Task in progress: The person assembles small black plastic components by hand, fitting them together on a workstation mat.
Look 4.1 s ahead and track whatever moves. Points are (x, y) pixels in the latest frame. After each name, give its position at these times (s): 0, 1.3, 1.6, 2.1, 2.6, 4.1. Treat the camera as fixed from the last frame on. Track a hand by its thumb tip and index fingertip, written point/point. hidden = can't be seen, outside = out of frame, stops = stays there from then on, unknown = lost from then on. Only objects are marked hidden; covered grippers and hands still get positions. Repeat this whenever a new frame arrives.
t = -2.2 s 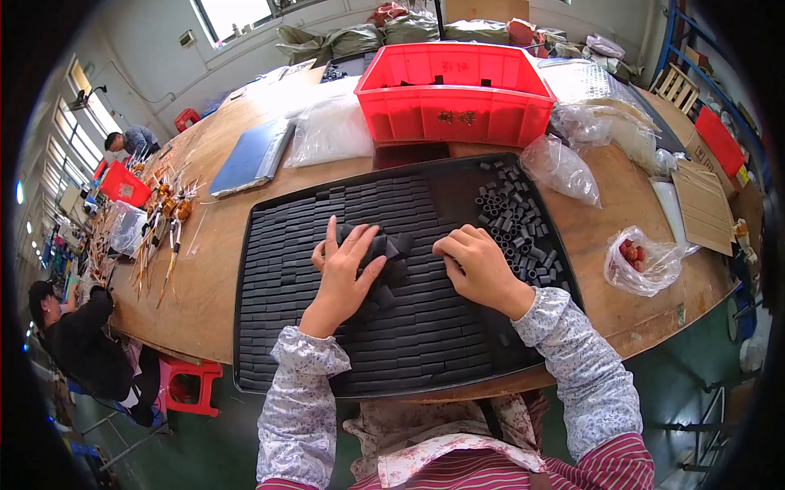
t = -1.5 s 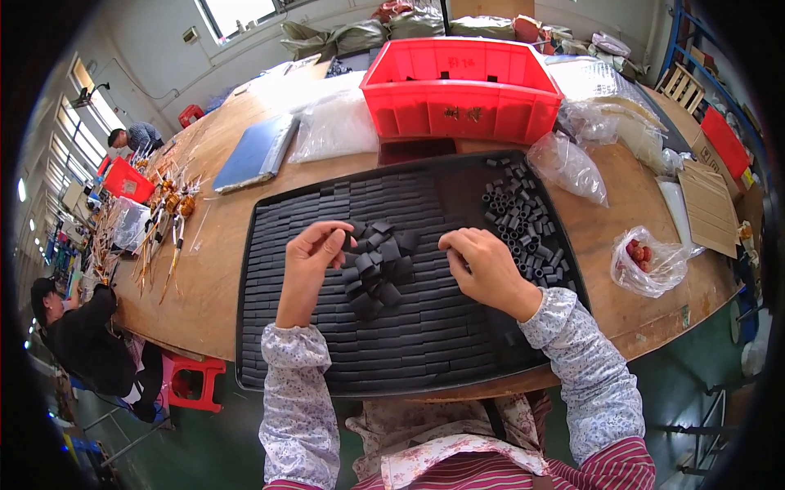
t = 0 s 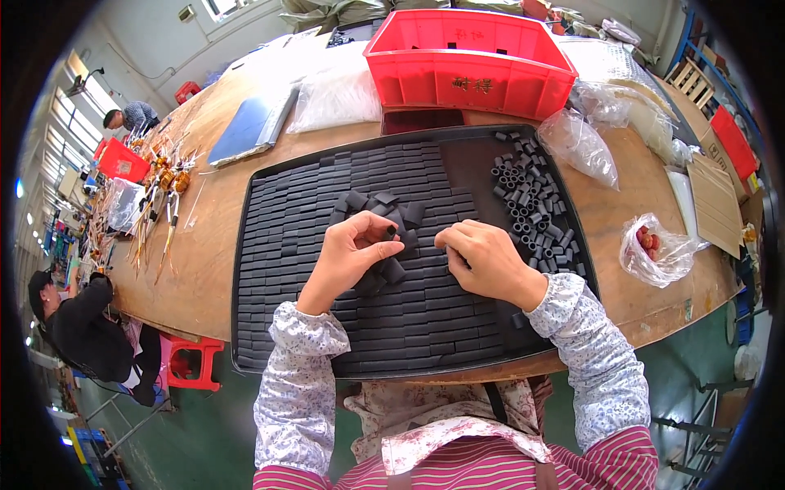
small black plastic sleeve: (390, 233) (397, 240) (398, 236) (412, 241) (404, 229) (420, 238)
left hand: (398, 245)/(395, 231) (401, 250)/(397, 237) (403, 247)/(399, 234) (415, 252)/(408, 236) (412, 241)/(406, 228) (427, 252)/(425, 237)
right hand: (453, 253)/(445, 245) (446, 255)/(438, 246) (448, 252)/(440, 243) (452, 253)/(443, 245) (455, 253)/(445, 244) (325, 457)/outside

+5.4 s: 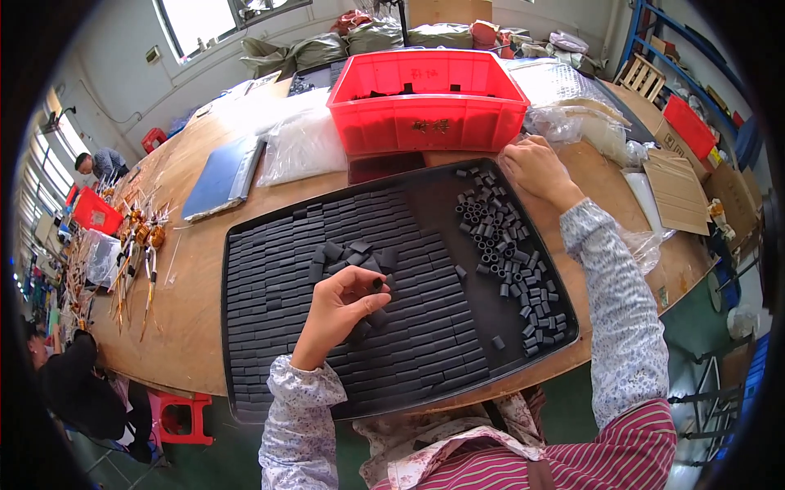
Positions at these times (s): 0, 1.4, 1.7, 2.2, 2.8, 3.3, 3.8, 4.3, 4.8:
small black plastic sleeve: (378, 284) (409, 302) (407, 297) (426, 213) hidden hidden hidden hidden hidden
left hand: (386, 298)/(384, 279) (413, 316)/(413, 304) (410, 310)/(411, 301) (386, 271)/(377, 239) (378, 293)/(382, 273) (381, 301)/(375, 295) (382, 296)/(368, 292) stops
right hand: (506, 160)/(512, 162) (424, 298)/(416, 290) (417, 303)/(408, 291) (431, 214)/(433, 211) (426, 232)/(423, 212) (595, 263)/(598, 247) (605, 272)/(603, 267) (593, 243)/(594, 236) (591, 241)/(594, 238)

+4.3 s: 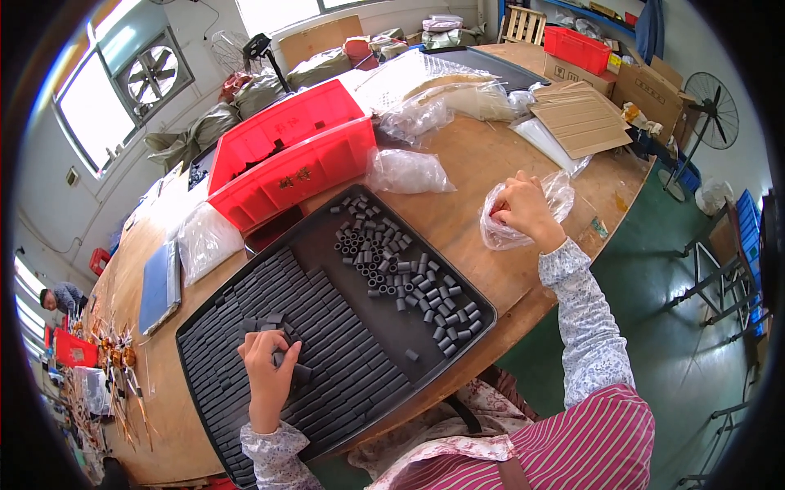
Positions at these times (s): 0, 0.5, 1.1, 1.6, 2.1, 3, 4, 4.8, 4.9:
small black plastic sleeve: (280, 356) (280, 357) (279, 356) (280, 359) (281, 353) (308, 344) (300, 343) stops
left hand: (298, 347)/(284, 349) (300, 346)/(286, 348) (299, 346)/(286, 347) (302, 348)/(290, 351) (308, 345)/(292, 346) (318, 351)/(309, 336) (317, 351)/(312, 339) stops
right hand: (499, 214)/(497, 206) (495, 213)/(499, 208) (536, 200)/(511, 199) outside (338, 244)/(337, 241) (347, 264)/(337, 258) (308, 329)/(308, 324) (321, 338)/(314, 331) (321, 342)/(313, 335)

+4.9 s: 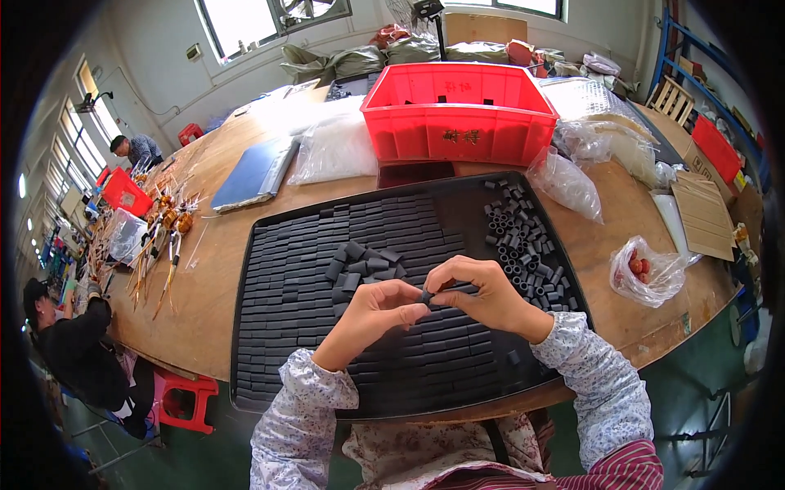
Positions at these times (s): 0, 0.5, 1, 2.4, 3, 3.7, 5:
small black plastic sleeve: (426, 296) (429, 295) (446, 224) (476, 235) stops
small black plastic sleeve: hidden hidden hidden (404, 294) (468, 234) stops
flat black plastic piece: hidden hidden hidden hidden (405, 303) (394, 281) hidden
left hand: (423, 307)/(425, 300) (423, 304)/(427, 292) (400, 338)/(399, 314) (399, 316)/(401, 302) (407, 316)/(410, 304) (389, 280)/(402, 269) (442, 225)/(448, 211)
right hand: (434, 302)/(432, 291) (438, 295)/(437, 289) (456, 218)/(456, 213) (415, 294)/(411, 285) (420, 304)/(408, 299) (427, 298)/(432, 291) (402, 364)/(388, 353)

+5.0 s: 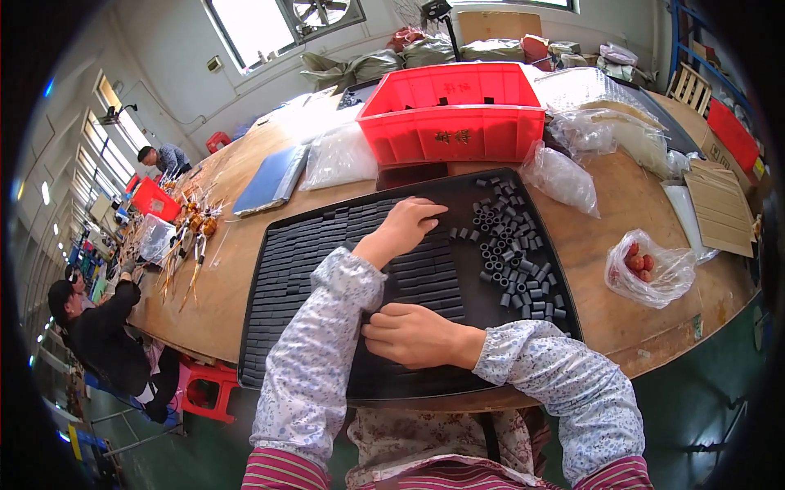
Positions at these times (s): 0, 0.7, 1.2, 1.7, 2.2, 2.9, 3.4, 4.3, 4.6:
crumpled clear plastic bag: (561, 179) (561, 179) (561, 179) (561, 179) (561, 179) (581, 176) (572, 181) stops
small black plastic sleeve: hidden hidden (378, 266) (380, 289) (383, 290) (382, 287) (385, 286) (363, 269) (374, 268)
left hand: (434, 224)/(441, 211) (348, 346)/(339, 319) (375, 277)/(374, 260) (381, 285)/(374, 286) (383, 286)/(376, 291) (386, 288)/(376, 293) (389, 288)/(382, 286) (369, 273)/(368, 260) (377, 278)/(378, 264)
right hand: (385, 353)/(372, 341) (397, 303)/(401, 299) (399, 304)/(401, 300) (398, 319)/(384, 308) (400, 304)/(403, 301) (534, 183)/(547, 178) (496, 195)/(504, 193) (377, 309)/(390, 332) (297, 444)/outside

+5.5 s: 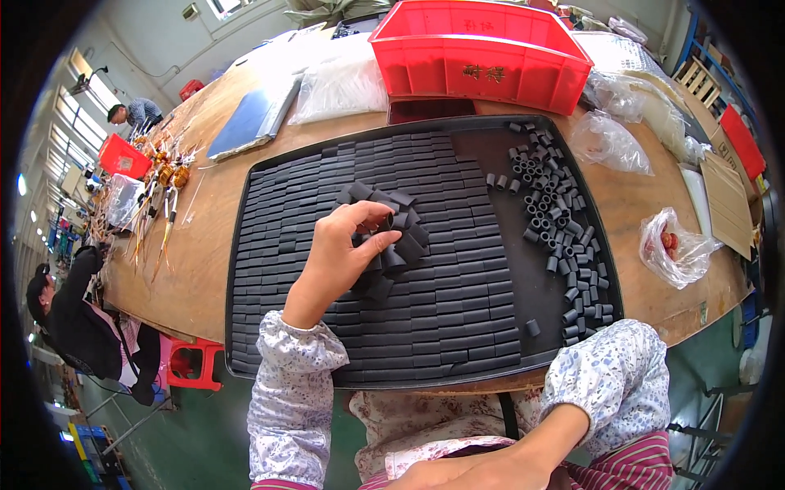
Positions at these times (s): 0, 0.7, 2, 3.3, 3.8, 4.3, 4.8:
small black plastic sleeve: (389, 222) (384, 222) (388, 223) (362, 203) (333, 190) (344, 194) (348, 193)
left hand: (394, 235)/(388, 212) (397, 235)/(388, 213) (398, 235)/(390, 213) (373, 217)/(364, 195) (340, 197)/(333, 184) (352, 205)/(346, 191) (357, 207)/(346, 191)

